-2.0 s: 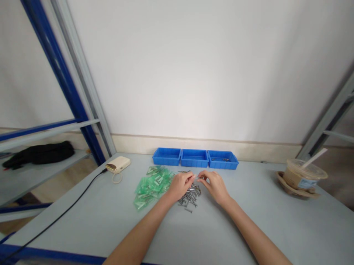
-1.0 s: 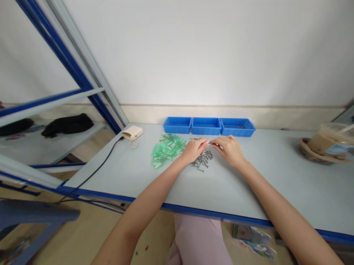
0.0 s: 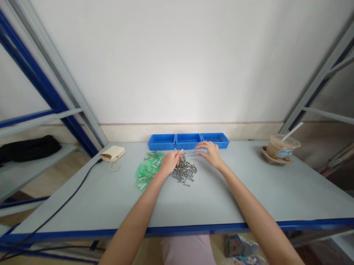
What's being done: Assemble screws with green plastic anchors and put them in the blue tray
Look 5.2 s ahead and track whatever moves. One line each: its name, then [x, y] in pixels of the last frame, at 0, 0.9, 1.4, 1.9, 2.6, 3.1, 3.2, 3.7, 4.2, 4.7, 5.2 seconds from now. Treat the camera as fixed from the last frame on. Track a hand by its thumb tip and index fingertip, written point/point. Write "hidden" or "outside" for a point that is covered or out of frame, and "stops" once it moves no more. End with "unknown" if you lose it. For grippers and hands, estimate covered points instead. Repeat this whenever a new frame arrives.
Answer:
small white plastic anchor: [182, 151] [189, 157] [187, 156] [185, 155] [188, 156] [188, 157] [189, 155] [189, 156] [188, 156] [189, 156] [185, 157]
left hand: [183, 150]/[182, 161] [189, 158]/[190, 157] [185, 156]/[186, 159] [186, 155]/[187, 160] [188, 156]/[187, 162] [189, 156]/[187, 162] [189, 156]/[188, 161] [190, 157]/[189, 161] [189, 156]/[187, 161] [189, 156]/[187, 160] [187, 154]/[183, 163]
right hand: [198, 149]/[196, 148] [194, 154]/[193, 156] [191, 157]/[190, 157] [189, 158]/[188, 158] [190, 159]/[189, 155] [192, 157]/[188, 157] [191, 157]/[189, 158] [192, 156]/[189, 158] [191, 157]/[190, 158] [191, 156]/[189, 157] [188, 158]/[187, 160]

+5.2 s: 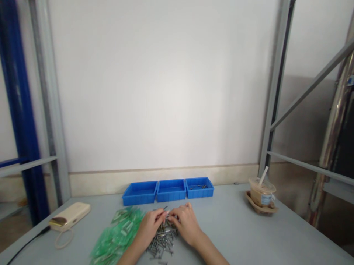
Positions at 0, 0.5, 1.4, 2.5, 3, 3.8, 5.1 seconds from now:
small white plastic anchor: [166, 215] [167, 213] [162, 209] [172, 221] [174, 217] stops
metal screw: [169, 216] [170, 214] [195, 189] hidden hidden hidden hidden
metal screw: hidden hidden hidden [177, 222] [177, 216] [176, 214] [176, 216]
left hand: [168, 211]/[163, 225] [170, 211]/[165, 223] [164, 207]/[161, 216] [174, 221]/[174, 217] [173, 216]/[173, 221] [173, 215]/[172, 219] [173, 216]/[171, 226]
right hand: [169, 217]/[168, 220] [169, 216]/[168, 213] [195, 187]/[193, 190] [177, 221]/[176, 222] [176, 215]/[176, 217] [175, 215]/[175, 215] [173, 221]/[174, 216]

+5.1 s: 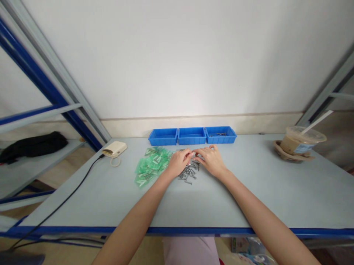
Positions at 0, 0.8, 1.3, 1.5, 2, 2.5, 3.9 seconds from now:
small white plastic anchor: [194, 154] [192, 153] [193, 154] [195, 156] [194, 154] [180, 144] [191, 153]
metal screw: [196, 155] [194, 154] [196, 154] [197, 157] [198, 154] [206, 141] hidden
left hand: [193, 154]/[191, 161] [191, 152]/[188, 163] [193, 154]/[191, 163] [194, 154]/[192, 163] [195, 153]/[192, 162] [181, 144]/[180, 157] [191, 153]/[189, 161]
right hand: [193, 157]/[194, 154] [191, 158]/[189, 154] [195, 154]/[193, 156] [196, 155]/[196, 160] [197, 153]/[198, 156] [205, 139]/[204, 144] [193, 155]/[191, 155]

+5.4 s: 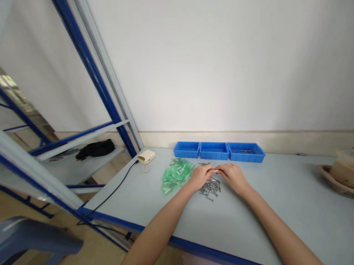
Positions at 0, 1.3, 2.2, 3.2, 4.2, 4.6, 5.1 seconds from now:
small white plastic anchor: [215, 170] [203, 157] [217, 171] [214, 167] stops
metal screw: [217, 171] [229, 155] hidden hidden hidden hidden hidden
left hand: [216, 170]/[214, 176] [203, 156]/[206, 167] [217, 173]/[215, 175] [216, 168]/[214, 176] [217, 167]/[213, 175] [218, 169]/[214, 177] [216, 166]/[212, 176]
right hand: [218, 170]/[216, 172] [228, 159]/[230, 155] [219, 171]/[219, 172] [218, 171]/[217, 168] [219, 171]/[217, 170] [219, 171]/[218, 170] [219, 174]/[217, 171]

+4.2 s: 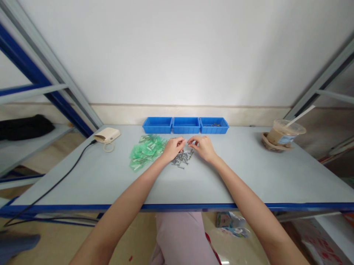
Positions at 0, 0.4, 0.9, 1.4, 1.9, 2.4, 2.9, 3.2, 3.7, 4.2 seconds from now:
small white plastic anchor: [185, 141] [186, 143] [185, 141] [186, 141] [173, 130] [176, 133] [184, 141] [188, 144] [186, 142] [186, 142]
metal screw: [188, 143] [189, 144] [187, 143] [188, 143] [199, 127] hidden hidden hidden hidden hidden
metal screw: hidden hidden hidden hidden hidden [191, 154] [187, 151] [191, 144] stops
left hand: [187, 141]/[184, 149] [188, 142]/[184, 150] [186, 140]/[183, 149] [188, 142]/[185, 149] [174, 131]/[176, 140] [176, 133]/[176, 144] [185, 142]/[182, 145] [187, 145]/[185, 147] [186, 143]/[185, 149] [186, 142]/[184, 149]
right hand: [189, 144]/[187, 143] [189, 144]/[189, 144] [189, 147]/[187, 145] [188, 145]/[185, 140] [203, 128]/[199, 126] [192, 155]/[192, 152] [190, 151]/[189, 152] [191, 143]/[190, 145] [190, 143]/[188, 142] [190, 143]/[188, 142]

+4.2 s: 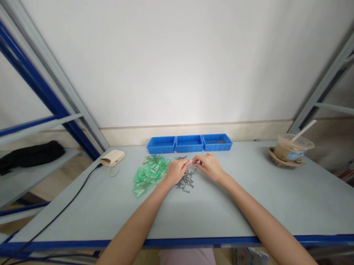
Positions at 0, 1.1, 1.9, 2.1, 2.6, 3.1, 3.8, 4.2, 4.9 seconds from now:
metal screw: [193, 163] [209, 142] hidden hidden hidden hidden hidden hidden hidden
metal screw: hidden hidden hidden hidden hidden hidden [189, 173] [194, 161] [193, 160]
left hand: [191, 162]/[188, 170] [186, 161]/[183, 160] [188, 168]/[187, 167] [188, 168]/[186, 167] [190, 168]/[189, 164] [190, 161]/[189, 166] [187, 159]/[185, 163] [191, 164]/[191, 164] [190, 161]/[189, 167]
right hand: [194, 163]/[193, 162] [211, 145]/[211, 146] [191, 167]/[192, 166] [194, 166]/[196, 165] [194, 164]/[195, 164] [192, 163]/[189, 162] [189, 173]/[190, 171] [193, 161]/[195, 163] [192, 164]/[190, 161]

